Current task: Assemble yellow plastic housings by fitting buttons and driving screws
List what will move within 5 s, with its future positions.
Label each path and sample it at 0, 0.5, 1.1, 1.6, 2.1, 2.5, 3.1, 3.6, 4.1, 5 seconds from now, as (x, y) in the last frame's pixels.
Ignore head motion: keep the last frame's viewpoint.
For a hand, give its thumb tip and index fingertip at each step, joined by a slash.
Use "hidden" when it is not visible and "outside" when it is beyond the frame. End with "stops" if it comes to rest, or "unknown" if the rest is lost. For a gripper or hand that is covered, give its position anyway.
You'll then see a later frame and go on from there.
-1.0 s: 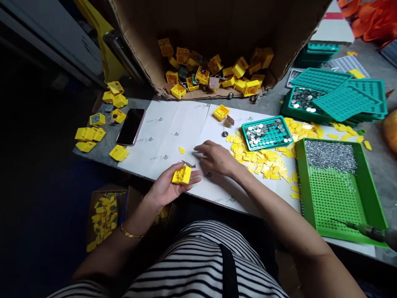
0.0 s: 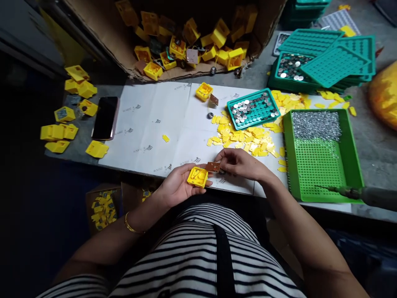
yellow plastic housing: (197, 176) (201, 174) (198, 168) (203, 167) (197, 169) (205, 171) (210, 172) (207, 177) (214, 192) (215, 192)
small brown circuit board: (213, 166) (214, 168) (210, 168) (210, 164) (203, 161) (215, 162) (218, 162) (207, 162) (224, 176) (231, 177)
small round metal buzzer: (222, 171) (229, 168) (227, 164) (229, 168) (223, 169) (213, 176) (213, 179) hidden hidden (216, 196)
left hand: (197, 164)/(209, 164) (199, 160)/(206, 163) (207, 177)/(199, 159) (204, 174)/(198, 163) (202, 180)/(195, 159) (207, 178)/(204, 158) (211, 178)/(210, 161) (216, 181)/(208, 166) (222, 200)/(219, 186) (222, 190)/(222, 184)
right hand: (219, 164)/(214, 163) (226, 169)/(220, 163) (228, 166)/(226, 163) (232, 170)/(228, 166) (224, 170)/(223, 166) (214, 178)/(213, 173) (215, 180)/(213, 179) (230, 177)/(223, 172) (223, 174)/(220, 162) (234, 176)/(231, 172)

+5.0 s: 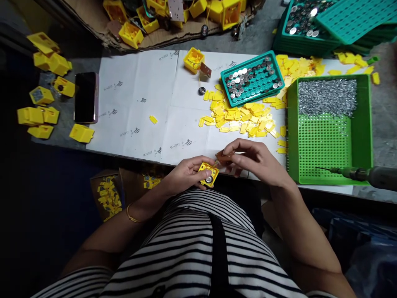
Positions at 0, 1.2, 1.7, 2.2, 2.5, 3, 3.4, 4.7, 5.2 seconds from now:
yellow plastic housing: (208, 174) (204, 164) (204, 163) (201, 164) (200, 163) (199, 162) (200, 164) (209, 160) (264, 175)
small brown circuit board: (223, 157) (210, 183) (217, 176) (212, 173) (213, 171) (203, 179) (199, 177) (210, 160) (264, 175)
small round metal buzzer: (209, 179) (209, 166) (208, 166) (207, 167) (206, 166) (204, 164) (205, 167) hidden hidden
left hand: (214, 172)/(216, 166) (208, 164)/(205, 154) (206, 164)/(204, 153) (204, 169)/(202, 154) (205, 163)/(201, 154) (199, 164)/(201, 153) (195, 163)/(204, 155) (211, 158)/(211, 146) (271, 173)/(267, 163)
right hand: (226, 156)/(224, 153) (222, 184)/(205, 179) (217, 180)/(213, 162) (215, 178)/(212, 165) (213, 177)/(213, 162) (213, 185)/(202, 180) (210, 184)/(199, 177) unknown

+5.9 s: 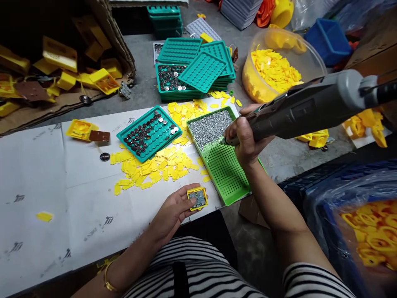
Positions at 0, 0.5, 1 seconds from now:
yellow plastic housing: (197, 199) (197, 198) (229, 178)
grey electric screwdriver: (301, 108) (296, 110) (341, 133)
left hand: (199, 196)/(199, 185) (199, 196)/(200, 185) (230, 191)/(243, 178)
right hand: (239, 119)/(244, 113) (233, 121)/(237, 115) (294, 136)/(287, 127)

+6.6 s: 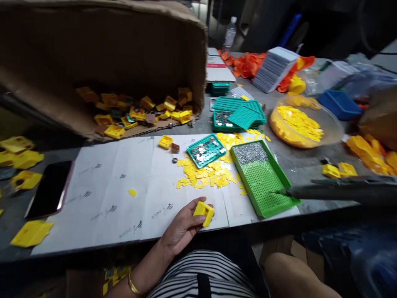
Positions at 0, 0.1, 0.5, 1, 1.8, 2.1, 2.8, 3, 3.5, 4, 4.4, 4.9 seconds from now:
yellow plastic housing: (204, 213) (198, 213) (193, 210) (190, 214) (190, 211) (191, 211) (190, 211) (190, 211) (190, 210) (182, 194) (185, 192) (186, 194)
left hand: (207, 218)/(204, 199) (202, 215)/(200, 197) (196, 210)/(193, 197) (194, 214)/(193, 201) (194, 212)/(192, 200) (195, 212)/(193, 199) (193, 211)/(192, 200) (194, 211)/(193, 200) (194, 210)/(192, 199) (184, 191)/(183, 184) (189, 193)/(185, 183) (187, 195)/(185, 185)

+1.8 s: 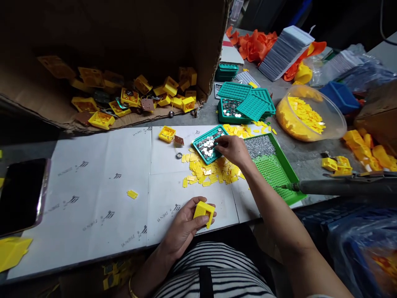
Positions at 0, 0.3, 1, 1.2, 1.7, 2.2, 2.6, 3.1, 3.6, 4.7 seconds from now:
yellow plastic housing: (204, 213) (205, 213) (204, 213) (204, 213) (204, 212) (194, 195) (198, 193) (199, 194) (192, 191) (193, 194)
left hand: (209, 215)/(204, 200) (210, 215)/(205, 199) (209, 215)/(204, 199) (210, 214)/(205, 200) (210, 213)/(204, 198) (197, 193)/(195, 183) (203, 194)/(196, 182) (200, 196)/(195, 184) (195, 190)/(195, 180) (195, 191)/(195, 182)
right hand: (218, 147)/(213, 143) (212, 147)/(212, 146) (223, 149)/(215, 150) (223, 149)/(218, 148) (212, 152)/(211, 152) (203, 191)/(199, 192) (205, 194)/(203, 195) (211, 152)/(206, 150) (201, 185)/(198, 186) (200, 191)/(198, 190)

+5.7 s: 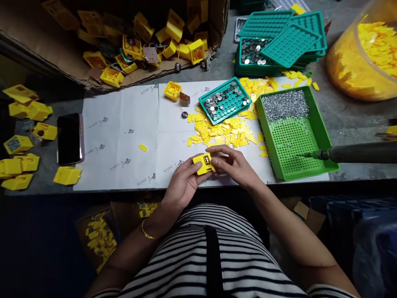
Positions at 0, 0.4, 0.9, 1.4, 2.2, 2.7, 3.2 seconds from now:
yellow plastic housing: (203, 163) (207, 172) (198, 175) (196, 169) (212, 174) (211, 175) (233, 183)
small yellow battery cover: hidden hidden (213, 144) (212, 157) (214, 171) (212, 173) (236, 180)
left hand: (202, 161)/(204, 154) (207, 171)/(204, 163) (202, 175)/(197, 167) (197, 166)/(196, 159) (207, 166)/(213, 161) (212, 170)/(213, 165) (235, 175)/(234, 171)
right hand: (210, 160)/(206, 152) (214, 176)/(209, 162) (213, 145)/(212, 146) (218, 160)/(216, 158) (217, 172)/(218, 171) (221, 180)/(213, 166) unknown

